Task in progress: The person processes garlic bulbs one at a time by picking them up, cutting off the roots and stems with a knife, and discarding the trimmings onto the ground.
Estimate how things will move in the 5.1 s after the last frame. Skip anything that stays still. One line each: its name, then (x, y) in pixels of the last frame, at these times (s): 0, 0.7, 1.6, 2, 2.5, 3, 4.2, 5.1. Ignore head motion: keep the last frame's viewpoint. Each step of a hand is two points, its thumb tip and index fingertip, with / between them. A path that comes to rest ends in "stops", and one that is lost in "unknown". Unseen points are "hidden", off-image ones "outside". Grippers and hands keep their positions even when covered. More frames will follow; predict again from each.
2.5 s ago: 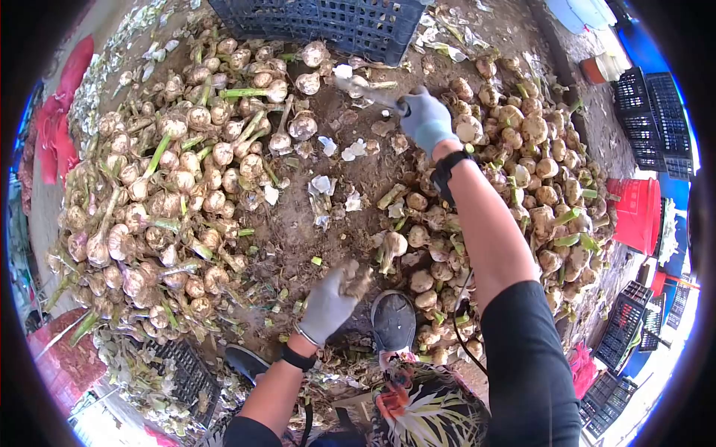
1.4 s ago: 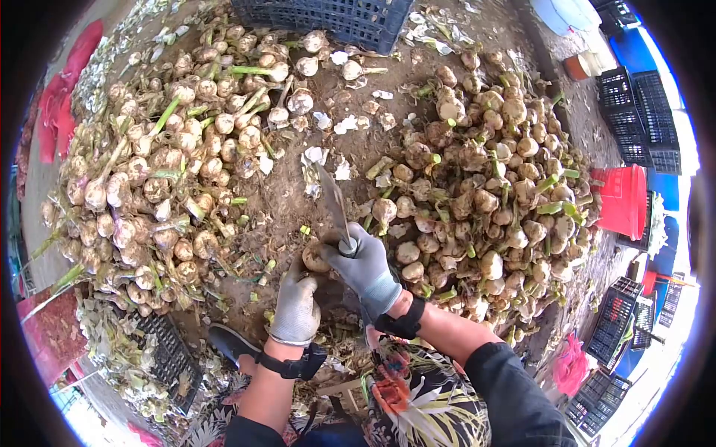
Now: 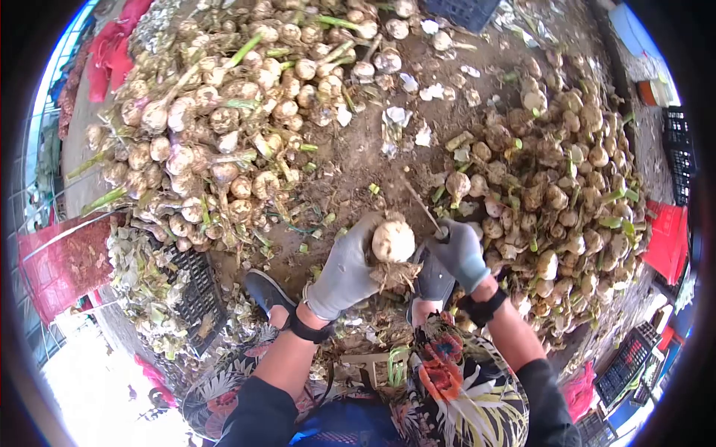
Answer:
steel cleaver knife: (422, 205) (411, 222) (436, 210) (450, 204) (437, 186) (374, 251) (424, 216) (364, 252)
garlic bulb: hidden hidden (350, 205) (392, 215) (396, 229) (385, 230) hidden hidden
left hand: (414, 274)/(401, 231) (317, 186)/(261, 104) (347, 204)/(347, 186) (393, 219)/(381, 197) (393, 242)/(396, 207) (388, 257)/(378, 225) (349, 222)/(319, 193) (371, 268)/(355, 223)
right hand: (431, 238)/(431, 228) (411, 263)/(414, 258) (422, 249)/(424, 249) (428, 245)/(427, 247) (412, 228)/(408, 218) (415, 254)/(415, 243) (418, 258)/(420, 252) (402, 252)/(399, 235)

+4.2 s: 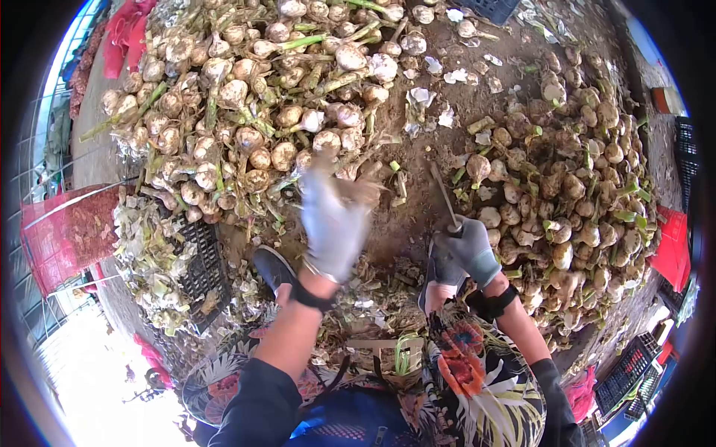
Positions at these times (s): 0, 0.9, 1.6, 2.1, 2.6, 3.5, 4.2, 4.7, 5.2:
steel cleaver knife: (445, 196) (386, 223) (388, 247) (392, 212) (446, 200) (423, 196) (430, 208) (426, 210) (442, 189)
garlic bulb: hidden (382, 202) (386, 218) (392, 246) hidden hidden hidden hidden hidden
garlic bulb: hidden hidden hidden hidden (381, 219) (386, 218) (396, 232) hidden hidden
left hand: (374, 190)/(345, 157) (392, 240)/(377, 194) (391, 253)/(389, 222) (403, 261)/(399, 250) (393, 221)/(381, 204) (404, 237)/(394, 207) (413, 261)/(401, 221) (485, 304)/(517, 288) (329, 203)/(320, 181)
right hand: (437, 237)/(439, 232) (425, 225)/(423, 208) (432, 238)/(425, 222) (420, 233)/(420, 219) (435, 235)/(437, 231) (415, 222)/(416, 210) (451, 237)/(451, 226) (429, 250)/(430, 242) (432, 232)/(433, 228)

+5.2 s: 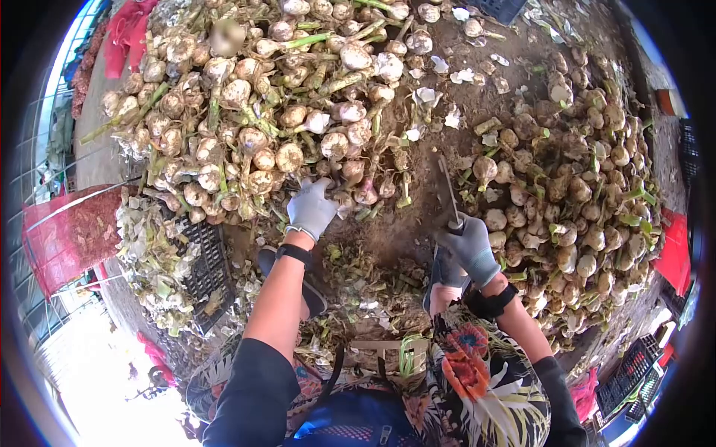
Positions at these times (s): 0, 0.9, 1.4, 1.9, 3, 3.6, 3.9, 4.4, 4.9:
steel cleaver knife: (449, 191) (462, 168) (387, 240) (445, 199) (449, 177) (387, 242) (387, 238) (441, 201) (439, 208)
garlic bulb: (321, 183) (406, 216) (400, 214) (426, 252) hidden hidden hidden hidden hidden
garlic bulb: hidden hidden hidden hidden (371, 212) (391, 213) (392, 216) (408, 234) hidden
left hand: (334, 204)/(324, 182) (420, 239)/(414, 213) (408, 249)/(388, 208) (437, 284)/(431, 237) (375, 228)/(361, 201) (393, 246)/(386, 202) (398, 249)/(383, 204) (420, 266)/(412, 219) (494, 304)/(521, 295)
right hand: (438, 235)/(439, 231) (438, 214)/(437, 198) (434, 254)/(432, 232) (455, 231)/(456, 222) (428, 227)/(427, 220) (433, 242)/(430, 229) (437, 249)/(434, 238) (462, 233)/(462, 222) (461, 222)/(441, 226)

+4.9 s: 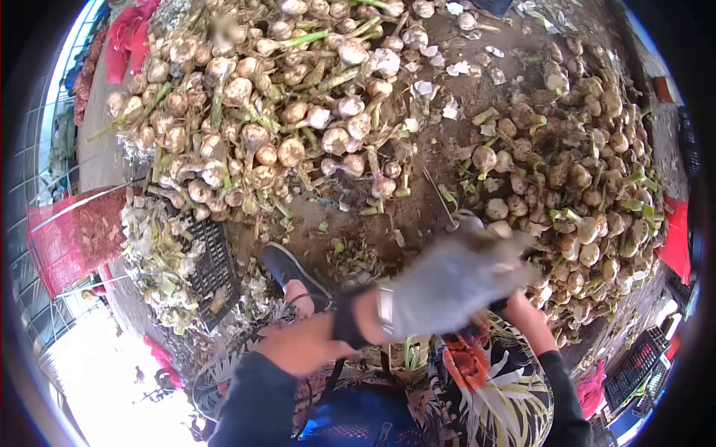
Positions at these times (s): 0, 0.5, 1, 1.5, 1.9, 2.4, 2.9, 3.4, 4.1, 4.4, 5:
steel cleaver knife: (440, 198) (464, 170) (385, 229) (388, 232) (393, 235) (392, 243) (397, 213) (464, 193) (458, 158) (407, 212) (412, 206)
garlic bulb: (383, 187) (380, 195) (394, 204) (395, 207) (398, 210) (400, 219) (402, 233) hidden hidden hidden hidden
garlic bulb: (392, 169) (392, 169) (392, 169) (392, 169) (392, 169) (392, 169) (392, 169) (389, 166) (414, 230) (398, 218) (406, 220)
left hand: (497, 287)/(524, 276) (372, 210)/(376, 174) (391, 238)/(382, 209) (393, 240)/(373, 200) (402, 243)/(387, 202) (401, 247)/(392, 215) (402, 265)/(404, 259) (417, 184)/(399, 155) (418, 226)/(424, 201) (414, 224)/(414, 200) (416, 231)/(409, 211)
right hand: (463, 211)/(443, 216) (448, 213)/(448, 209) (426, 243)/(426, 220) (436, 235)/(435, 224) (431, 240)/(431, 227) (431, 239)/(428, 228) (424, 233)/(425, 219) (452, 228)/(451, 225) (433, 204)/(428, 193) (442, 230)/(438, 208) (443, 229)/(444, 219)

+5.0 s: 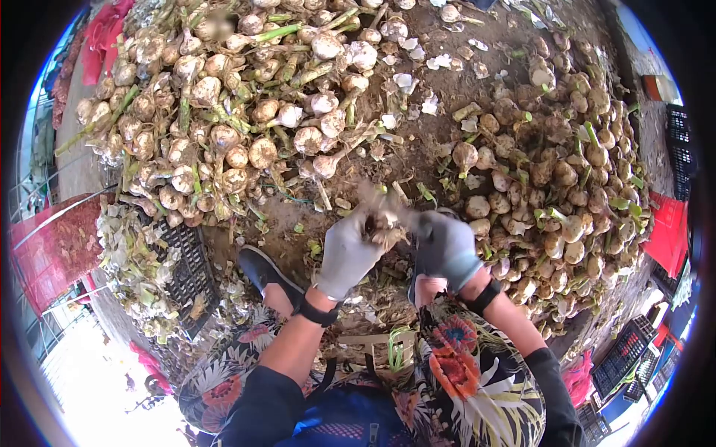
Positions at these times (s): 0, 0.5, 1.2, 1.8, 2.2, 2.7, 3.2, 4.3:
steel cleaver knife: (389, 207) (404, 201) (425, 173) (401, 192) (364, 223) (397, 189) hidden (370, 239)
garlic bulb: (305, 169) (305, 169) (310, 178) (365, 208) (360, 216) (372, 232) hidden hidden
garlic bulb: (324, 165) (324, 165) (324, 165) (324, 165) (324, 165) (324, 165) (324, 165) (383, 206)
left hand: (394, 235)/(386, 214) (385, 258)/(396, 257) (323, 197)/(314, 190) (379, 228)/(374, 207) (367, 231)/(367, 208) (379, 242)/(387, 229) (438, 217)/(451, 198) (381, 244)/(362, 187)
right hand: (422, 230)/(423, 219) (408, 235)/(409, 227) (417, 216)/(416, 212) (390, 220)/(389, 203) (407, 244)/(407, 224) (406, 231)/(406, 219) (422, 244)/(422, 229) (423, 237)/(417, 219)

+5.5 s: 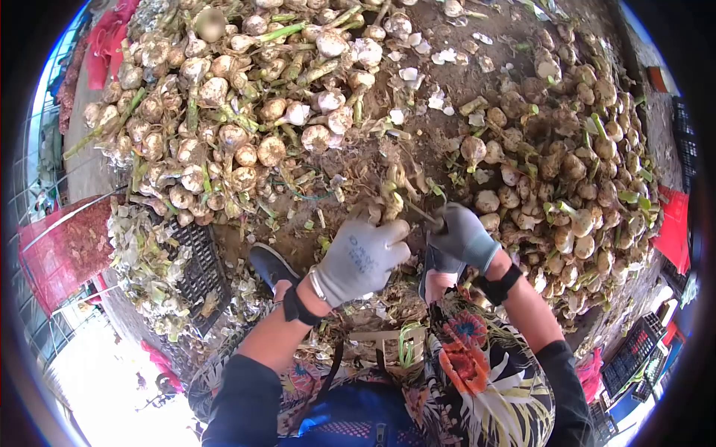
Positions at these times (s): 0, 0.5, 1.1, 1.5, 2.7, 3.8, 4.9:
steel cleaver knife: (417, 210) (437, 175) (447, 141) (383, 223) (384, 216) (413, 204) (441, 145)
garlic bulb: (315, 139) (320, 138) (392, 196) (385, 195) (385, 207) (453, 228) hidden
garlic bulb: hidden (326, 104) (326, 104) (326, 104) (326, 104) (326, 104) (394, 195)
left hand: (397, 260)/(403, 254) (318, 154)/(311, 134) (390, 213)/(387, 183) (389, 230)/(384, 193) (397, 235)/(382, 207) (444, 278)/(467, 269) (407, 218)/(403, 191)
right hand: (428, 237)/(431, 225) (425, 217)/(424, 211) (411, 193)/(408, 179) (426, 229)/(423, 209) (423, 233)/(422, 215) (423, 237)/(423, 231) (419, 200)/(417, 193)

